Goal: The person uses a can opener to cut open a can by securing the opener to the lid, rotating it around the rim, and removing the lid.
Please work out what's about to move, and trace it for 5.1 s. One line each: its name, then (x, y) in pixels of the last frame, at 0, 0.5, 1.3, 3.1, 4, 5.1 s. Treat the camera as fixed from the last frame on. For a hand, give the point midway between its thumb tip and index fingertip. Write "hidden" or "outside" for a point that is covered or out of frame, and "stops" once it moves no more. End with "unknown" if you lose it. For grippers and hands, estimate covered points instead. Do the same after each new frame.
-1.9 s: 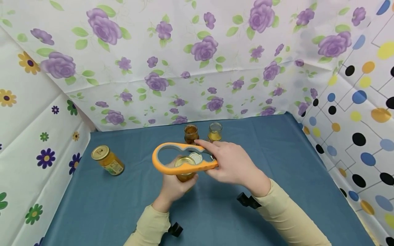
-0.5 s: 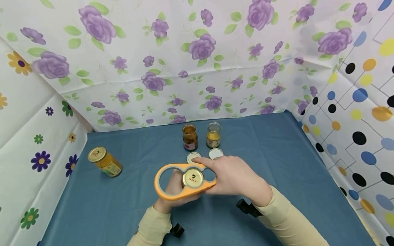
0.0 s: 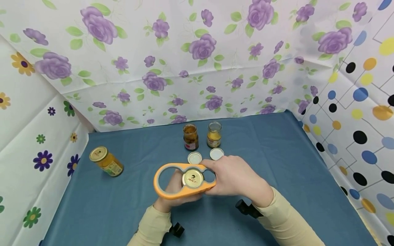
orange and gray jar opener: (184, 180) (186, 190) (187, 194) stops
gold lid with white underside: (193, 178) (195, 185) (197, 190) (196, 193) stops
right hand: (197, 178) (200, 183) (197, 188) (195, 191) stops

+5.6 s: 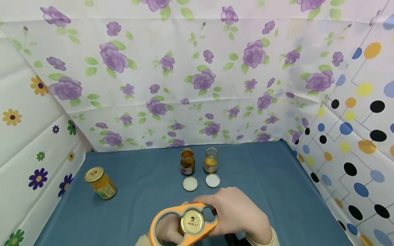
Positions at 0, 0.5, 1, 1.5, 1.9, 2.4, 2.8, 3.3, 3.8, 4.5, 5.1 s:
orange and gray jar opener: (183, 226) (185, 225) (190, 218) (195, 209) (203, 200) stops
glass jar of orange food: (187, 227) (189, 225) (190, 221) (186, 212) (176, 203) (164, 187) (162, 177) (162, 167) (162, 164) stops
gold lid with white underside: (193, 221) (194, 221) (199, 213) (204, 204) (210, 199) stops
left hand: (194, 229) (196, 230) (202, 217) (197, 212) (186, 201) (173, 182) (169, 169) (168, 158) stops
right hand: (189, 218) (192, 217) (196, 210) (202, 203) (208, 198) (209, 198) stops

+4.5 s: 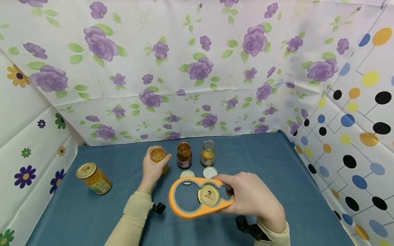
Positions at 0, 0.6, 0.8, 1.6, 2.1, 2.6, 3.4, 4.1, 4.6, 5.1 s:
left hand: (165, 151) (165, 152) (164, 151) (155, 153) (142, 151) (173, 163) (198, 184) (200, 185) (206, 185) (204, 189)

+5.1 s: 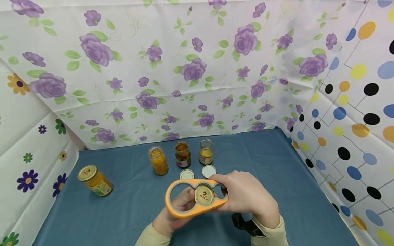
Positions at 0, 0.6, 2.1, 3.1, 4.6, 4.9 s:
gold lid with white underside: (204, 195) (204, 195) (195, 187) (183, 177) (172, 180) (172, 180)
left hand: (201, 186) (202, 187) (195, 176) (183, 168) (176, 177) (176, 178)

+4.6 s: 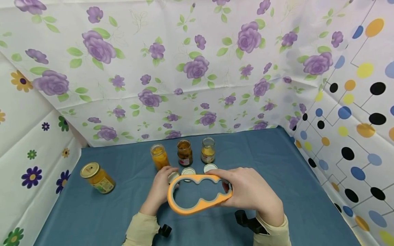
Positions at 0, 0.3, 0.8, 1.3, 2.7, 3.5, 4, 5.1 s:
left hand: (177, 175) (178, 176) (178, 176) (176, 176) (173, 178) (170, 177) (165, 171) (78, 158)

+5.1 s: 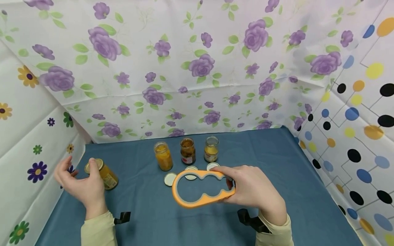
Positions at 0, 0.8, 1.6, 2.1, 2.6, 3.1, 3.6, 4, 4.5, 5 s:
orange and gray jar opener: (203, 188) (206, 188) (206, 188) (206, 188) (207, 185) (208, 182) (207, 177) (207, 176) (204, 179) (199, 181)
labeled jar of orange food with gold lid: (103, 174) (101, 173) (101, 173) (101, 173) (101, 173) (114, 165) (159, 168) (191, 178) (199, 184) (202, 187)
left hand: (82, 155) (99, 160) (103, 163) (103, 163) (104, 162) (121, 155) (168, 162) (198, 175) (207, 182) (209, 183)
right hand: (210, 185) (212, 184) (213, 184) (213, 184) (214, 183) (215, 179) (214, 177) (214, 176) (211, 177) (207, 182)

